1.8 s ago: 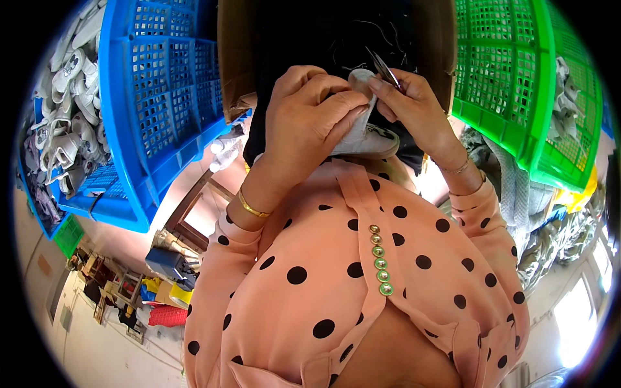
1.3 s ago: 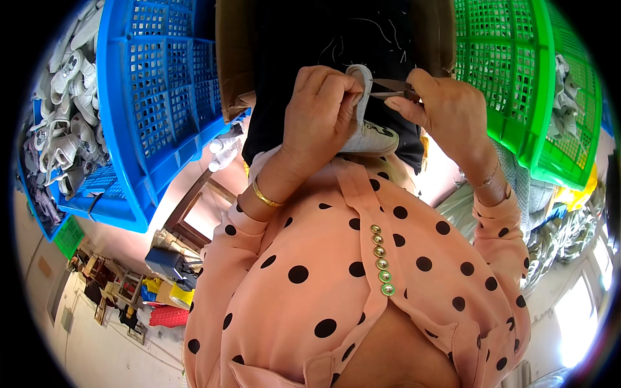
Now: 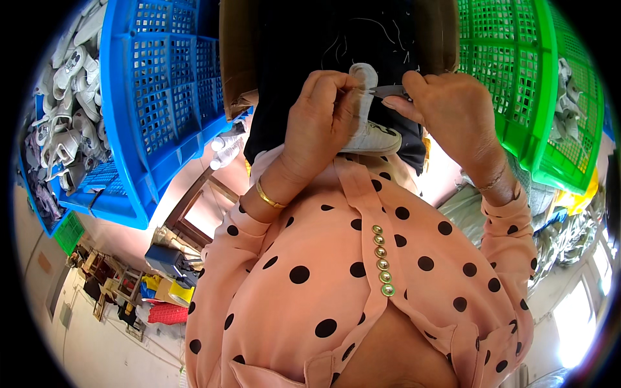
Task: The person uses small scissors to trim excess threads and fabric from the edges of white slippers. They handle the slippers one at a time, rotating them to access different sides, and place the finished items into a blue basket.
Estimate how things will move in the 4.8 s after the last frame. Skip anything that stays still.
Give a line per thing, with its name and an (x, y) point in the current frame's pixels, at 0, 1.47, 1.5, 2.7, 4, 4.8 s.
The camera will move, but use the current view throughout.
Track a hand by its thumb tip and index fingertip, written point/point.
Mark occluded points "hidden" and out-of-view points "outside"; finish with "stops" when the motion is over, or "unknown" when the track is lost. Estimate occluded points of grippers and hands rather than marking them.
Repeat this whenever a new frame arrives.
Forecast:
small metal thread scissors: (392, 91) (385, 78) (384, 78) (374, 87) (377, 106) (380, 101)
left hand: (356, 95)/(352, 85) (352, 117)/(359, 107) (352, 117)/(359, 107) (341, 123)/(343, 111) (344, 105)/(341, 103) (354, 103)/(347, 99)
right hand: (393, 102)/(425, 98) (368, 88)/(371, 110) (367, 88)/(371, 111) (355, 98)/(358, 106) (375, 119)/(409, 109) (378, 111)/(410, 106)

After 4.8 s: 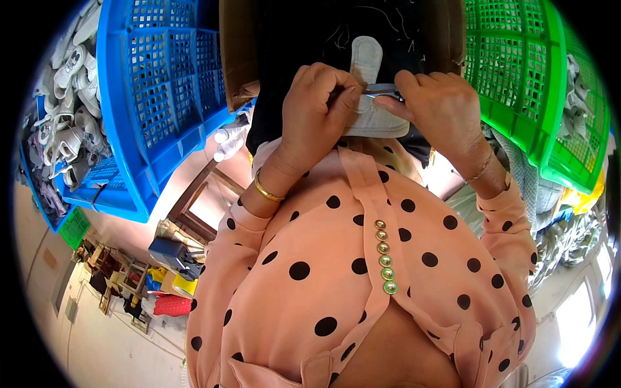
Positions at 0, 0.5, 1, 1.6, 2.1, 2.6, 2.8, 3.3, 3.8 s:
white child's slipper with strap and tractor print: (367, 116) (362, 117) (362, 117) (356, 119) (361, 121) (362, 119) (376, 121) (376, 126) (370, 137)
small metal thread scissors: (384, 90) (380, 89) (379, 90) (381, 64) (372, 74) (374, 62) (368, 59) (367, 64) (395, 79)
left hand: (356, 92)/(349, 88) (347, 86)/(343, 83) (354, 85)/(349, 81) (331, 76)/(332, 81) (346, 103)/(338, 89) (350, 105)/(347, 86) (359, 117)/(365, 102) (356, 118)/(371, 109) (359, 92)/(357, 90)
right hand: (381, 101)/(415, 96) (376, 101)/(410, 95) (373, 101)/(408, 97) (376, 78)/(391, 84) (355, 82)/(358, 93) (359, 75)/(372, 97) (355, 69)/(366, 93) (357, 78)/(367, 96) (384, 99)/(382, 123)

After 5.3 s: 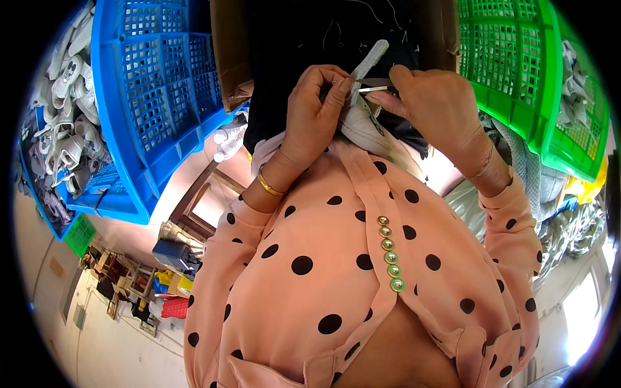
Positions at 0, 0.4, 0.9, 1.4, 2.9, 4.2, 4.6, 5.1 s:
white child's slipper with strap and tractor print: (362, 124) (363, 122) (354, 113) (357, 129) (344, 102) (343, 99) (344, 94) (345, 84)
small metal thread scissors: (378, 85) (372, 83) (383, 82) (395, 92) (399, 109) (401, 103) (480, 30) (463, 41)
left hand: (346, 81)/(343, 83) (351, 82)/(344, 84) (275, 61)/(262, 51) (346, 114)/(340, 82) (315, 77)/(314, 67) (304, 87)/(300, 77) (308, 90)/(299, 76) (314, 83)/(309, 71)
right hand: (376, 99)/(411, 91) (374, 96)/(406, 88) (374, 95)/(394, 90) (372, 104)/(362, 102) (386, 127)/(427, 114) (376, 124)/(400, 86) (450, 17)/(466, 7) (418, 35)/(454, 10)

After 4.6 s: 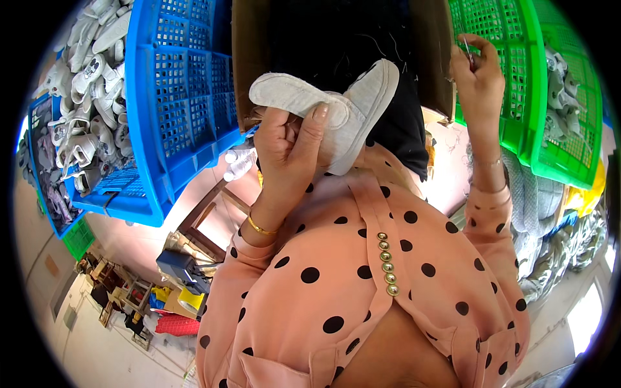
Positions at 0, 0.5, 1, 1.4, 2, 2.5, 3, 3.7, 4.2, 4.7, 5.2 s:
white child's slipper with strap and tractor print: (353, 116) (354, 108) (363, 81) (361, 71) (344, 100) (362, 117) (370, 125) (366, 130) stops
small metal thread scissors: (470, 56) (455, 68) (433, 57) (439, 58) (416, 120) (424, 110) (430, 107) (382, 126) (381, 127) (382, 132) (377, 112)
left hand: (324, 112)/(316, 99) (328, 106)/(324, 96) (363, 138)/(376, 120) (332, 117)/(334, 90) (364, 115)/(368, 98) (352, 133)/(347, 108) (356, 134)/(357, 123) (356, 123)/(352, 123) (296, 92)/(303, 87) (346, 120)/(349, 111) (340, 109)/(338, 104)
right hand: (444, 47)/(458, 37) (416, 65)/(448, 40) (413, 64)/(402, 64) (411, 66)/(406, 48) (381, 119)/(389, 81) (403, 118)/(399, 93) (419, 114)/(435, 101) (377, 139)/(408, 137) (377, 136)/(406, 135) (378, 140)/(406, 134) (374, 119)/(402, 114)

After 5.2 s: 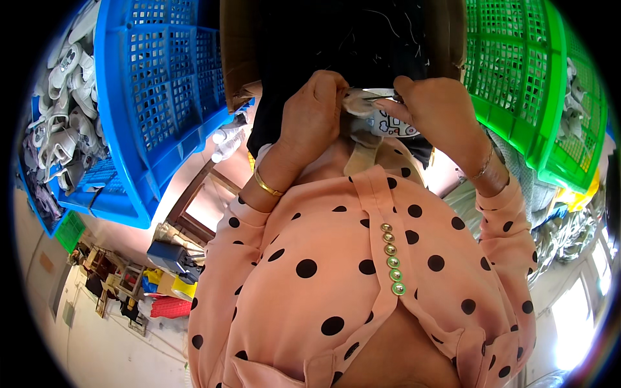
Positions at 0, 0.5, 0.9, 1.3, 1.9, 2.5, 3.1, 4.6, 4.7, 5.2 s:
white child's slipper with strap and tractor print: (367, 114) (364, 113) (363, 121) (351, 156) (349, 157) (350, 158) (352, 154) (378, 103) (386, 76) (383, 89)
small metal thread scissors: (384, 97) (394, 99) (387, 98) (392, 119) (376, 124) (375, 124) (389, 110) (411, 68) (423, 43) (450, 74)
left hand: (343, 91)/(341, 85) (316, 99)/(328, 68) (350, 108)/(353, 97) (350, 134)/(354, 127) (341, 127)/(347, 124) (341, 128)/(348, 124) (342, 132)/(350, 124) (292, 19)/outside (305, 29)/outside (336, 77)/(352, 26)
right hand: (381, 105)/(411, 100) (378, 111)/(393, 94) (380, 110)/(381, 99) (370, 130)/(381, 119) (370, 140)/(400, 127) (366, 136)/(399, 131) (364, 120)/(375, 94) (390, 73)/(400, 75) (407, 50)/(416, 53) (428, 78)/(422, 86)

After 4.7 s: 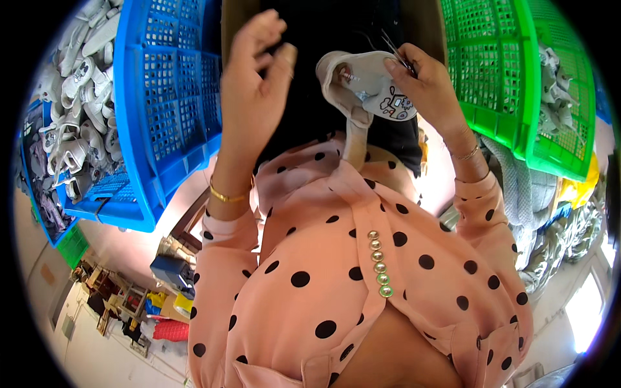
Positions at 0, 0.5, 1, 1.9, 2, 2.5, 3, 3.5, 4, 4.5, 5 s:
white child's slipper with strap and tractor print: (367, 87) (363, 99) (365, 127) (366, 128) (366, 128) (363, 129) (364, 130) (355, 127) (354, 120) (353, 120) (358, 140)
small metal thread scissors: (399, 54) (424, 78) (406, 114) (381, 114) (379, 114) (376, 114) (375, 116) (380, 112) (369, 71) (409, 60) (397, 96)
left hand: (292, 50)/(275, 19) (322, 91)/(334, 46) (347, 130)/(361, 89) (357, 116)/(364, 105) (357, 116)/(362, 106) (354, 113)/(359, 112) (357, 112)/(360, 110) (336, 93)/(337, 76) (326, 112)/(326, 79) (331, 83)/(346, 68) (358, 112)/(366, 101)
right hand: (384, 62)/(394, 64) (405, 85)/(401, 93) (390, 114)/(397, 113) (391, 133)/(403, 131) (394, 135)/(400, 129) (401, 136)/(398, 127) (404, 122)/(402, 119) (387, 122)/(410, 114) (357, 86)/(362, 69) (395, 71)/(402, 48) (391, 107)/(394, 101)

